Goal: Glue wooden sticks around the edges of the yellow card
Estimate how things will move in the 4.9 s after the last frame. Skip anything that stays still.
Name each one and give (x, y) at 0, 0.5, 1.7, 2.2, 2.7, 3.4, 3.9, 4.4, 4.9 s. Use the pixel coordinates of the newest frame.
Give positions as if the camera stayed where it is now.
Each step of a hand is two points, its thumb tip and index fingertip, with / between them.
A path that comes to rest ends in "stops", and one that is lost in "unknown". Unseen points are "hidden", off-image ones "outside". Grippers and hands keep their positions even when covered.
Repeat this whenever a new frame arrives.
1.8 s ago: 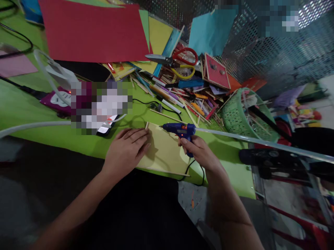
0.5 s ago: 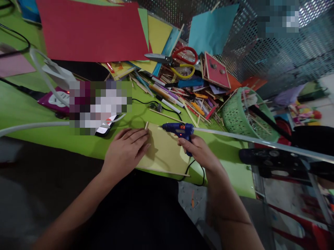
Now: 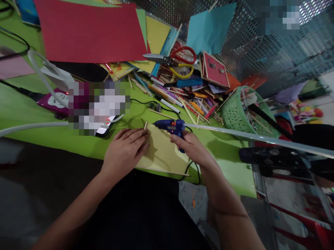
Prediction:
blue hot glue gun: (174, 128) (183, 132) (183, 131) (186, 132) (185, 132) (188, 134) (190, 134) (192, 135) (192, 135)
right hand: (169, 135)/(166, 135) (179, 139)/(175, 140) (178, 138)/(175, 139) (181, 140)/(178, 141) (180, 140)/(177, 140) (183, 141)/(179, 141) (184, 142)/(181, 143) (186, 143)/(182, 145) (186, 142)/(181, 141)

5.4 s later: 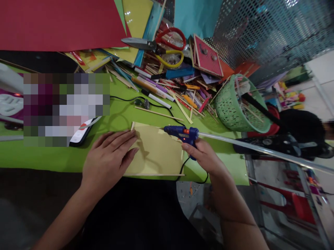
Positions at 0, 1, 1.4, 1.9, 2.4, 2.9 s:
right hand: (181, 144)/(175, 138) (189, 142)/(187, 149) (183, 142)/(181, 148) (184, 143)/(181, 146) unknown

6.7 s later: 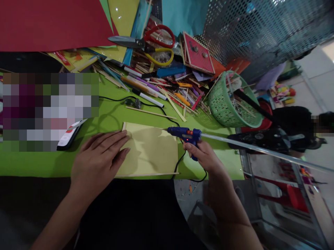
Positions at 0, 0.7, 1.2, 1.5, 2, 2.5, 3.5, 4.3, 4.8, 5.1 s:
blue hot glue gun: (189, 135) (189, 136) (189, 136) (193, 136) (195, 137) (193, 136) (198, 138) (198, 137) (194, 136) (197, 138)
left hand: (126, 150)/(133, 135) (126, 149)/(133, 136) (125, 149)/(134, 135) (124, 149)/(131, 137) (124, 149)/(130, 137) (124, 148)/(130, 136) (124, 148)/(131, 135) (118, 149)/(126, 136) stops
right hand: (184, 143)/(181, 146) (183, 143)/(181, 145) (183, 143)/(180, 144) (186, 144)/(185, 147) (188, 144)/(189, 150) (187, 143)/(186, 148) (192, 146)/(194, 152) (192, 144)/(189, 148) (189, 144)/(188, 149) (192, 144)/(192, 150)

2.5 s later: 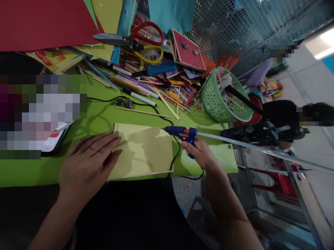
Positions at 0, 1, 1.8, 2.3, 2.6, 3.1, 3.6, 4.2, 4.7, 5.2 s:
blue hot glue gun: (186, 134) (191, 136) (191, 134) (187, 134) (190, 135) (191, 135) (191, 135) (191, 135) (181, 133) (200, 132)
left hand: (117, 149)/(122, 137) (116, 150)/(123, 136) (110, 151)/(118, 138) stops
right hand: (180, 141)/(180, 145) (185, 143)/(188, 150) (185, 141)/(183, 146) (182, 141)/(182, 147) (185, 141)/(186, 148) (185, 142)/(188, 148) (184, 142)/(187, 148) (185, 142)/(187, 148) (176, 142)/(175, 144) (197, 138)/(189, 144)

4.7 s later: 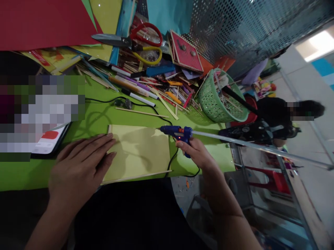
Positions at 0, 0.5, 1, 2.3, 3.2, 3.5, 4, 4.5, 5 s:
blue hot glue gun: (181, 133) (199, 132) (209, 129) (200, 130) stops
thin wooden stick: (141, 112) (141, 112) (141, 112) (135, 115) (136, 126) (136, 125) (137, 125) (139, 125) (142, 125)
left hand: (111, 152)/(117, 138) (110, 153)/(117, 137) (112, 154)/(118, 135) (113, 150)/(120, 137) (112, 150)/(118, 136) (113, 151)/(118, 136) (113, 150)/(119, 135) (112, 150)/(119, 133) (113, 151)/(120, 131)
right hand: (175, 142)/(175, 144) (196, 138)/(188, 144) (214, 126)/(201, 133) (152, 116)/(152, 119) (151, 127)/(150, 130) (152, 126)/(151, 129) (152, 126)/(150, 129) (161, 122)/(158, 125) (176, 129)/(170, 128)

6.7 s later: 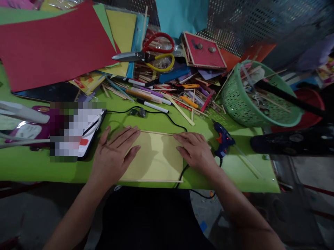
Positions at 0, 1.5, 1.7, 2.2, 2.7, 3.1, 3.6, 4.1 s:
yellow card: (154, 158) (154, 158) (154, 158) (154, 158) (154, 158) (154, 158) (147, 159) (150, 162)
left hand: (137, 146)/(142, 133) (131, 139)/(132, 126) (130, 139)/(129, 126) (128, 140)/(126, 126) (123, 142)/(126, 127) (115, 144)/(121, 129) (120, 146)/(122, 134) (145, 134)/(145, 136)
right hand: (178, 146)/(172, 135) (196, 144)/(192, 140) (196, 144)/(192, 141) (195, 145)/(191, 142) (195, 146)/(191, 143) (194, 145)/(190, 142) (190, 158)/(185, 155) (187, 173)/(187, 172)

